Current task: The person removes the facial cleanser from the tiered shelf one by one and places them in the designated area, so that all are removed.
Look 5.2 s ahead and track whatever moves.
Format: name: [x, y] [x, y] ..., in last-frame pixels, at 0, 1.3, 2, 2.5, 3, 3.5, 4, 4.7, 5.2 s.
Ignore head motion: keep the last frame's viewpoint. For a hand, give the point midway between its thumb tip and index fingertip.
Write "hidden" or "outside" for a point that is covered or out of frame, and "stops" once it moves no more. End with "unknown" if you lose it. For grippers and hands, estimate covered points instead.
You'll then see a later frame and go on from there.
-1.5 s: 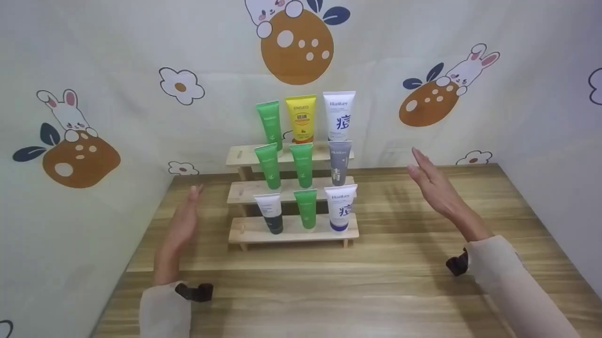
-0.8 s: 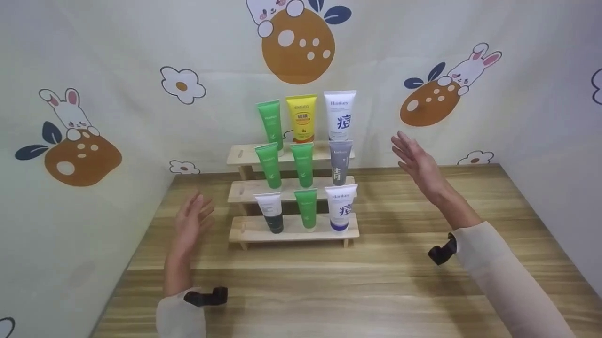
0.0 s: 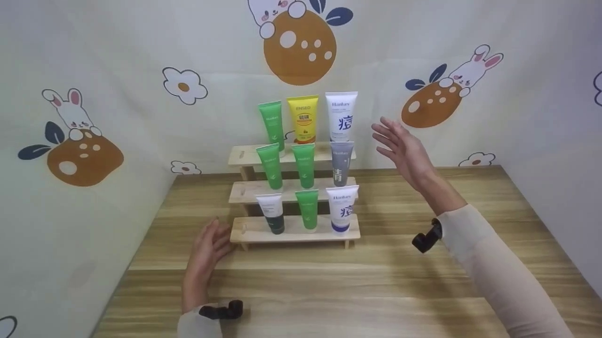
white cleanser tube with blue band: [341, 119] [340, 120] [341, 119] [363, 119] [382, 134] [383, 161] [377, 181] [373, 190] [374, 192]
left hand: [211, 222] [230, 231] stops
right hand: [382, 123] [345, 113] [339, 118] [362, 113] [382, 126] [383, 153] [377, 172] [372, 180] [373, 183]

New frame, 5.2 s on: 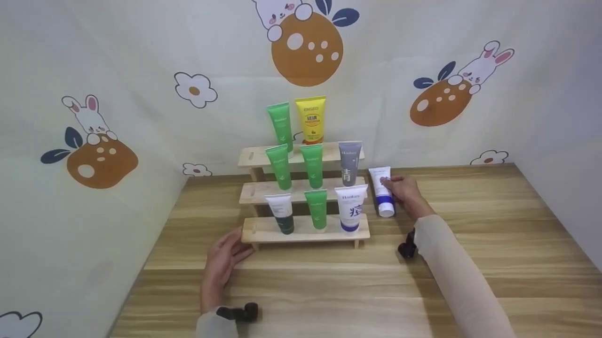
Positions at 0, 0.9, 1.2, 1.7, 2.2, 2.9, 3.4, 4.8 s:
right hand: [382, 182] [390, 171] [386, 152] [367, 127] [348, 117] [327, 116] [316, 120] [311, 114]

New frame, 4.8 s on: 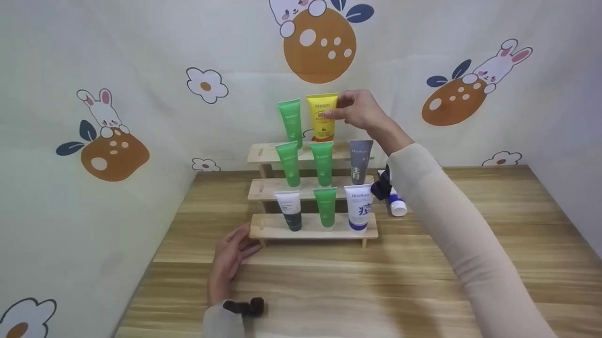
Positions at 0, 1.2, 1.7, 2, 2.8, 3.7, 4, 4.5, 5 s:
yellow cleanser tube: [323, 120] [385, 105] [397, 124] [410, 135] [415, 166] [415, 189] [416, 187] [415, 189] [416, 196]
right hand: [322, 111] [387, 88] [400, 105] [413, 117] [417, 149] [417, 174] [419, 174] [415, 175] [420, 162]

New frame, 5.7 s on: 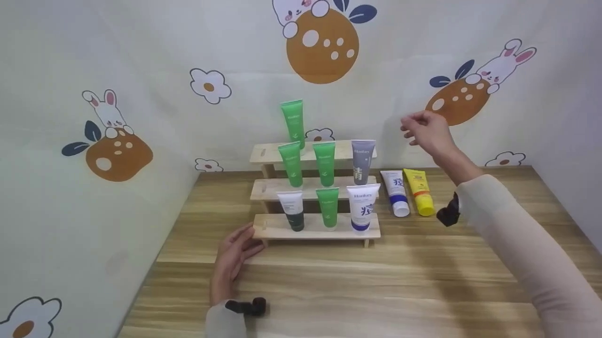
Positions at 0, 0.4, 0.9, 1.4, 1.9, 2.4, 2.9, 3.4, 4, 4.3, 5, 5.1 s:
green cleanser tube: [293, 124] [293, 124] [293, 124] [293, 124] [293, 124] [293, 124] [294, 124] [305, 118] [346, 93] [364, 95] [415, 118] [419, 123]
right hand: [399, 121] [371, 110] [344, 103] [319, 104] [304, 112] [296, 112] [290, 116] [303, 102] [345, 75] [365, 76] [416, 98] [422, 103]

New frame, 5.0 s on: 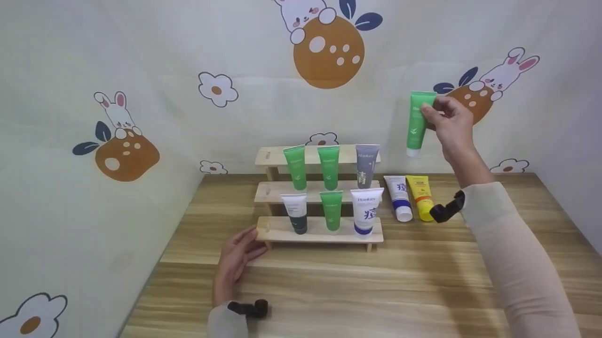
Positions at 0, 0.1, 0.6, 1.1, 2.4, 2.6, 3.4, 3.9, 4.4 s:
green cleanser tube: [419, 123] [423, 128] [443, 148] [448, 167] [440, 196] stops
right hand: [420, 104] [425, 109] [443, 130] [448, 149] [440, 182] [441, 184] [448, 179] [429, 153] [401, 130]

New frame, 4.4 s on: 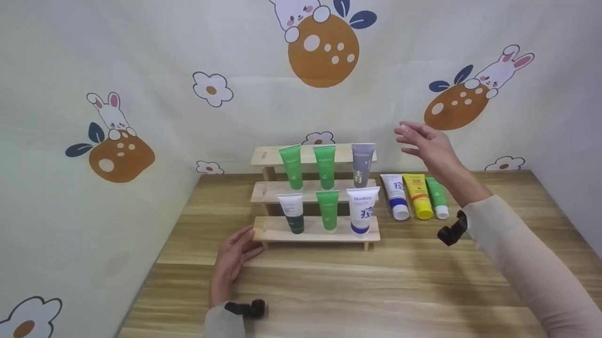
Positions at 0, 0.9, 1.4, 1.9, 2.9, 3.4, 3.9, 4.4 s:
gray cleanser tube: [362, 165] [362, 165] [363, 164] [362, 164] [384, 158] [411, 157] [432, 159] [454, 166]
right hand: [397, 129] [363, 142] [362, 156] [362, 158] [385, 147] [415, 143] [435, 144] [455, 150]

